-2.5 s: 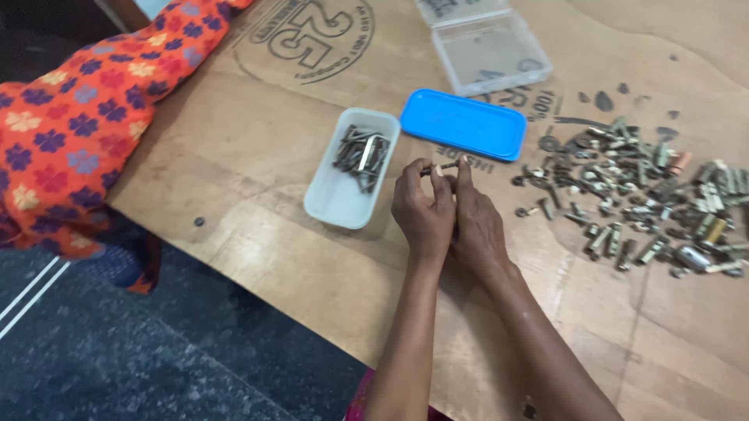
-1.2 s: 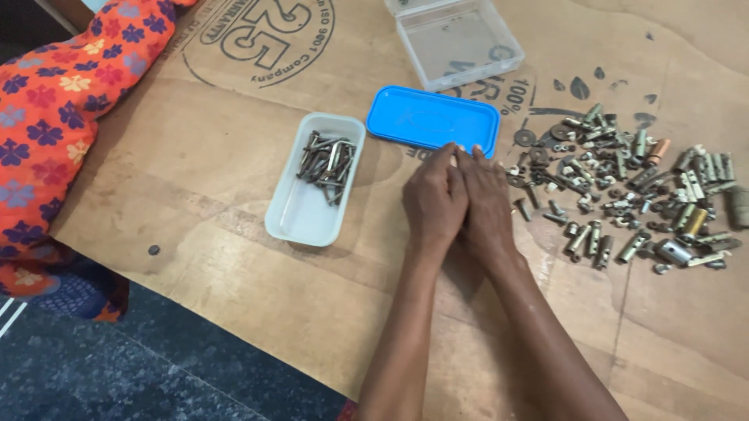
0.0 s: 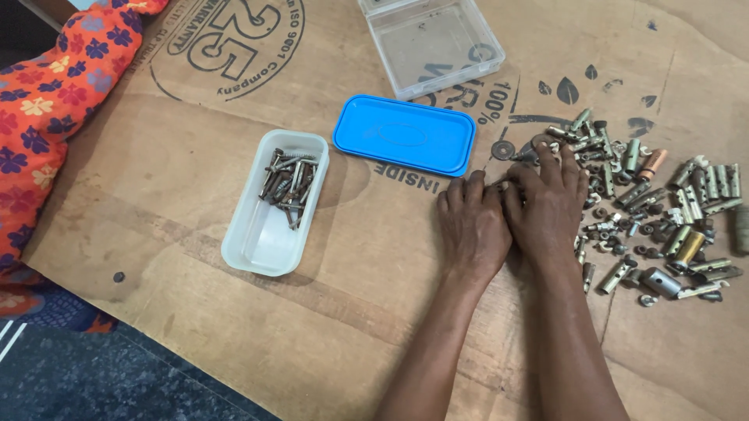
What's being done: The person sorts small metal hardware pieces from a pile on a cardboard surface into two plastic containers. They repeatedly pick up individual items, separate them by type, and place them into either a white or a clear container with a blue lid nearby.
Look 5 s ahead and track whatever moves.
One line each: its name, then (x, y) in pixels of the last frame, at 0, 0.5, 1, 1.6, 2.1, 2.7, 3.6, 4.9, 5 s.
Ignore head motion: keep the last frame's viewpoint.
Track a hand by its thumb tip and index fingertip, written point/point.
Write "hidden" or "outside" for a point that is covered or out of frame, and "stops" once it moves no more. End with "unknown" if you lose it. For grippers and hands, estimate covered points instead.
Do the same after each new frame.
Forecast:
small metal bolt: hidden hidden hidden hidden hidden hidden hidden (427, 182) (401, 177)
left hand: (497, 203)/(493, 189) (505, 195)/(501, 171) (487, 173)/(489, 168) (479, 169)/(485, 172) (500, 181)/(499, 171) (521, 210)/(521, 178) (508, 207)/(508, 174) (421, 193)/(419, 169) (392, 194)/(390, 169)
right hand: (507, 186)/(512, 171) (533, 172)/(532, 166) (510, 183)/(501, 179) (490, 191)/(491, 178) (553, 173)/(539, 166) (538, 194)/(540, 172) (533, 187)/(531, 173) (438, 205)/(433, 172) (418, 209)/(407, 174)

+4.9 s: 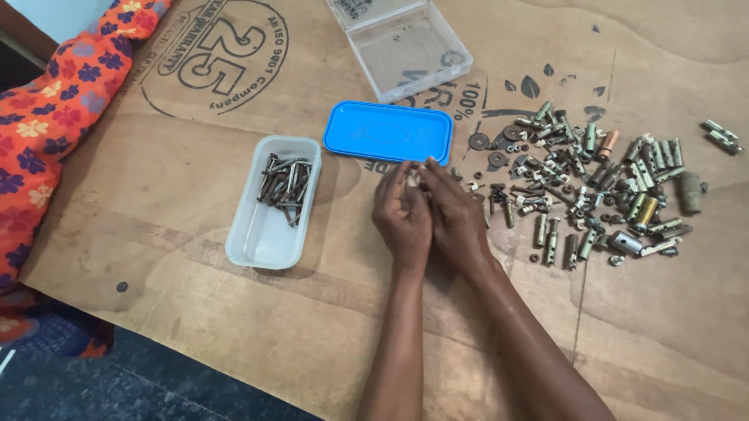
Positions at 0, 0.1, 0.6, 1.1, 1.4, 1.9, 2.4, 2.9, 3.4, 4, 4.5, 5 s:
small metal bolt: (414, 174) (391, 171) (292, 163) hidden hidden hidden hidden hidden hidden hidden hidden hidden
left hand: (410, 185)/(407, 164) (385, 186)/(381, 164) (298, 182)/(286, 160) (313, 183)/(308, 163) (398, 193)/(398, 173) (479, 205)/(480, 185) (493, 186)/(502, 172) (492, 189)/(508, 171) (504, 190)/(510, 172) (540, 201)/(533, 178) (528, 205)/(529, 176) (508, 190)/(515, 172)
right hand: (425, 195)/(419, 165) (408, 200)/(397, 168) (311, 195)/(300, 163) (323, 203)/(316, 167) (405, 211)/(405, 175) (484, 217)/(491, 189) (559, 207)/(549, 183) (520, 201)/(512, 193) (482, 209)/(486, 190) (564, 211)/(568, 198) (559, 201)/(557, 189) (548, 194)/(552, 173)

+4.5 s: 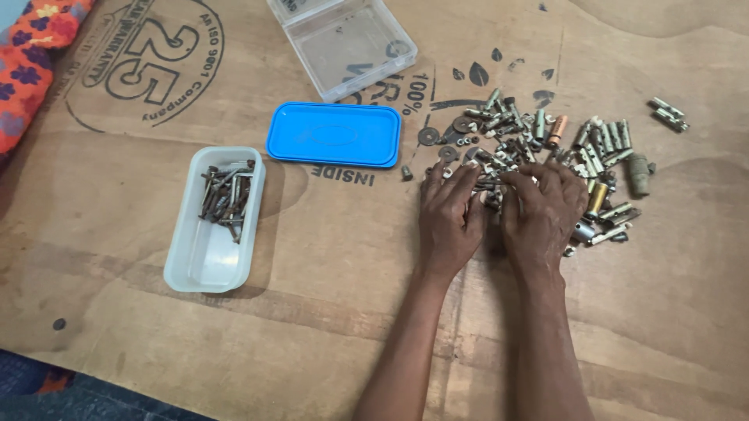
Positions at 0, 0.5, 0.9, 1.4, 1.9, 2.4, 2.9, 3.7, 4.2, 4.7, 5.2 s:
small metal screw: hidden hidden (465, 176) (462, 177) (463, 178) (461, 179) (410, 187) (219, 216) hidden hidden hidden
left hand: (477, 198)/(475, 168) (454, 184)/(458, 165) (456, 181)/(453, 160) (453, 182)/(447, 147) (450, 193)/(452, 147) (448, 181)/(450, 153) (408, 195)/(406, 180) (209, 229)/(189, 203) (265, 216)/(251, 194) (433, 216)/(435, 206) (444, 205)/(448, 196)
right hand: (509, 190)/(506, 177) (495, 184)/(497, 163) (482, 190)/(480, 164) (474, 190)/(469, 171) (478, 189)/(473, 170) (476, 191)/(471, 170) (424, 205)/(417, 188) (243, 225)/(233, 212) (293, 222)/(284, 205) (458, 227)/(456, 219) (462, 214)/(464, 207)

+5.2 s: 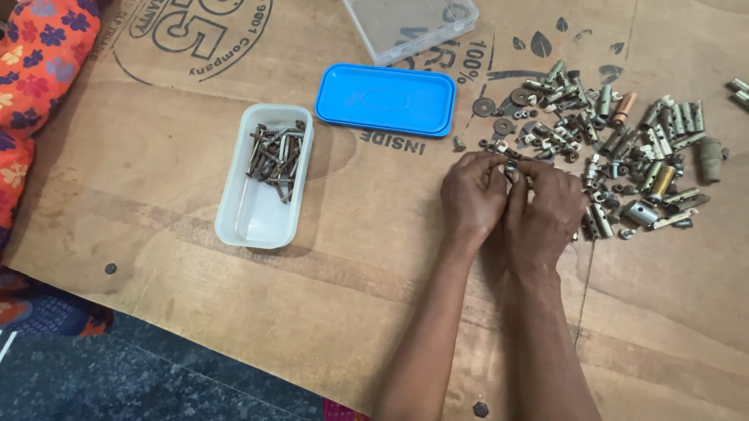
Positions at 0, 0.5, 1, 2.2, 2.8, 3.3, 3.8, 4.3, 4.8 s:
small metal screw: (511, 171) (527, 159) (529, 167) (504, 173) (431, 180) (267, 156) hidden hidden hidden
left hand: (498, 168)/(502, 159) (513, 172)/(518, 154) (517, 178)/(530, 161) (494, 175)/(499, 156) (424, 185)/(422, 166) (262, 167)/(261, 151) (257, 165)/(255, 148) (401, 169)/(397, 148) (513, 175)/(512, 141)
right hand: (519, 178)/(522, 170) (532, 163)/(538, 154) (531, 164)/(547, 141) (514, 180)/(514, 167) (445, 186)/(438, 173) (282, 159)/(269, 148) (283, 162)/(265, 145) (411, 176)/(407, 152) (531, 187)/(538, 169)

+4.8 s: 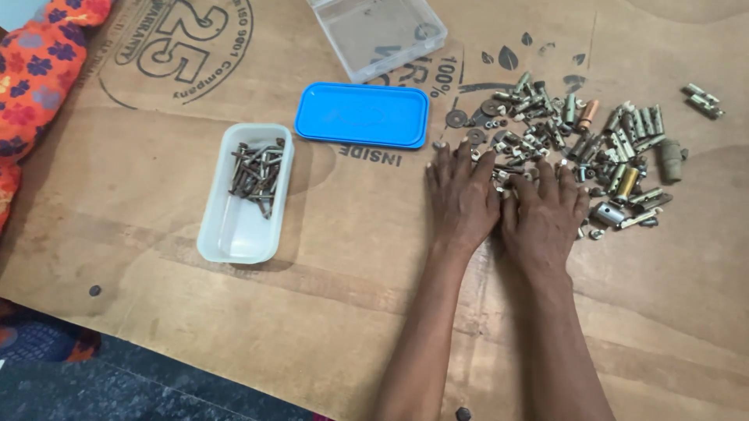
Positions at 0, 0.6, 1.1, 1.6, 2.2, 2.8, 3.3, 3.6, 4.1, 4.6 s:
small metal screw: hidden hidden hidden hidden hidden hidden hidden hidden (500, 168) (461, 194)
left hand: (492, 184)/(490, 151) (488, 189)/(486, 168) (491, 192)/(490, 160) (495, 193)/(505, 166) (507, 170)/(511, 160) (509, 161)/(502, 161) (495, 169)/(504, 144) (494, 171)/(508, 140) (492, 168)/(494, 152) (456, 192)/(468, 181)
right hand: (510, 195)/(516, 177) (529, 186)/(528, 170) (521, 184)/(529, 172) (520, 186)/(522, 181) (527, 175)/(524, 169) (523, 172)/(521, 161) (524, 166)/(522, 159) (522, 165)/(522, 158) (507, 175)/(510, 164) (467, 194)/(468, 183)

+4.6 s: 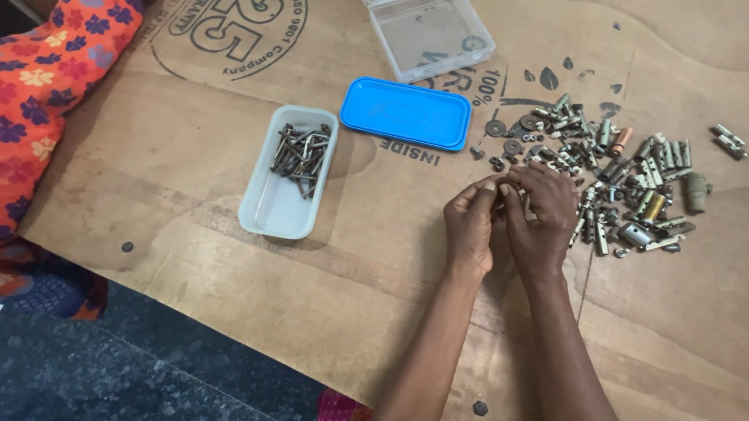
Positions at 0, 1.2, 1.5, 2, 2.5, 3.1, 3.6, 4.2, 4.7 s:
pile of mixed metal hardware: (603, 173) (603, 173) (603, 173) (603, 173) (580, 167) (575, 165) (584, 176) stops
small metal screw: (499, 187) (268, 149) hidden hidden hidden hidden hidden hidden hidden
small dark metal nut: (709, 188) (709, 188) (709, 188) (709, 188) (709, 188) (709, 188) (709, 188) (709, 188) (695, 172)
left hand: (492, 186)/(504, 177) (252, 158)/(259, 145) (284, 154)/(292, 140) (481, 177)/(481, 163) (595, 182)/(591, 145) (578, 198)/(576, 167) (561, 185)/(562, 162) (540, 169)/(550, 151) (538, 166)/(547, 150)
right hand: (507, 186)/(511, 175) (279, 152)/(285, 145) (300, 162)/(296, 145) (480, 194)/(482, 173) (607, 198)/(632, 173) (588, 205)/(604, 179) (666, 196)/(671, 181) (670, 190)/(666, 175) (698, 196)/(692, 179)

